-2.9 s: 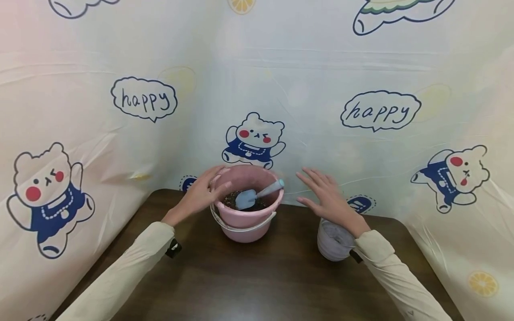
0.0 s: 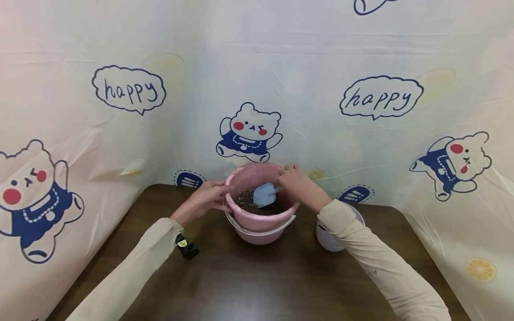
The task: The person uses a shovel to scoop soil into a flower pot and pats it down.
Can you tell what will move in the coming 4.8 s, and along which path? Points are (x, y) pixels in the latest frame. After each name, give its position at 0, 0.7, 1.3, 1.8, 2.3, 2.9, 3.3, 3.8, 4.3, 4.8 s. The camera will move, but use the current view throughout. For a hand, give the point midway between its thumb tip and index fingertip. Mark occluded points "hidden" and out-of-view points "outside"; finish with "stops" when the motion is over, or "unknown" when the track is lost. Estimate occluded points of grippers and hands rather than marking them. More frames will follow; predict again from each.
small blue shovel: (271, 192) (278, 192) (275, 198) (272, 200) (266, 200) (265, 202) (265, 201) (262, 197) (261, 190) (270, 184)
right hand: (272, 188) (277, 178) (274, 190) (270, 191) (267, 195) (264, 200) (264, 192) (264, 193) (261, 190) (274, 183)

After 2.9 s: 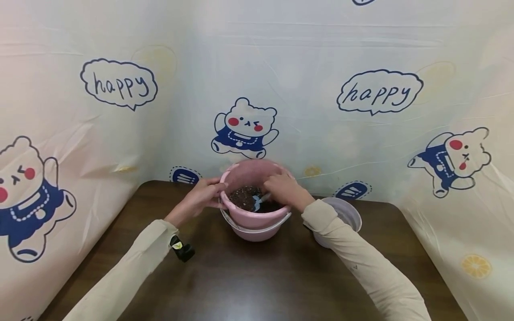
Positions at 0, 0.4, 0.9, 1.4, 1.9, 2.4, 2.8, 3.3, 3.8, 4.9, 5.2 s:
small blue shovel: (261, 200) (260, 198) (258, 194) (257, 187) (266, 182) (274, 178) (284, 176) (301, 175) (318, 176) (349, 203) (351, 208)
right hand: (260, 198) (260, 190) (260, 191) (257, 187) (270, 180) (280, 178) (290, 177) (307, 176) (325, 178) (357, 205) (359, 208)

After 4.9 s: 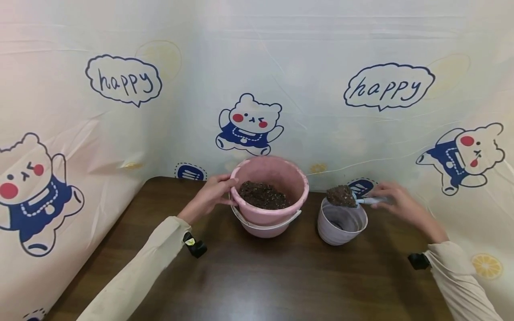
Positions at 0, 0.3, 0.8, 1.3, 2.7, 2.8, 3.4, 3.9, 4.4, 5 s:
small blue shovel: (355, 201) (356, 206) (352, 205) (348, 199) (311, 168) (306, 171) (285, 175) (273, 176) (268, 186) (265, 192)
right hand: (363, 203) (365, 205) (359, 202) (354, 193) (323, 167) (316, 167) (293, 165) (271, 164) (261, 175) (264, 184)

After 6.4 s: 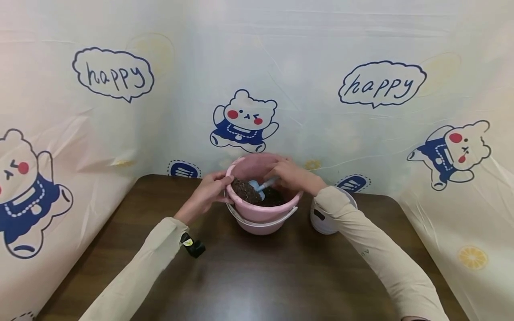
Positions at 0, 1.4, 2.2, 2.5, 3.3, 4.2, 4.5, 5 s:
small blue shovel: (257, 188) (274, 168) (300, 165) (316, 168) (344, 182) (352, 196) (348, 194) (336, 202)
right hand: (261, 183) (279, 169) (307, 166) (323, 170) (353, 187) (360, 199) (363, 194) (348, 198)

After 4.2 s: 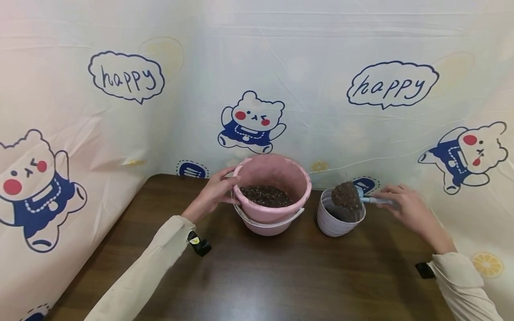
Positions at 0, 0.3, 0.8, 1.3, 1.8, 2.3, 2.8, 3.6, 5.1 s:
small blue shovel: (360, 198) (356, 196) (343, 204) (333, 205) (341, 185) (334, 164) (299, 177) (294, 200) (282, 208)
pale lavender flower pot: (340, 213) (340, 213) (339, 212) (326, 209) stops
right hand: (368, 201) (372, 196) (356, 201) (344, 204) (354, 185) (348, 168) (312, 170) (296, 188) (280, 206)

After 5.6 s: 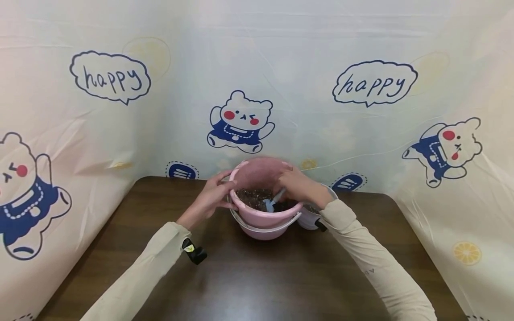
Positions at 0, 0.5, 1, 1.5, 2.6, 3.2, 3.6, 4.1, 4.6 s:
small blue shovel: (271, 202) (267, 196) (269, 187) (274, 182) (296, 172) (318, 170) (328, 176) (335, 187) (335, 184)
right hand: (269, 201) (270, 192) (273, 185) (279, 180) (302, 173) (324, 173) (334, 178) (341, 187) (341, 178)

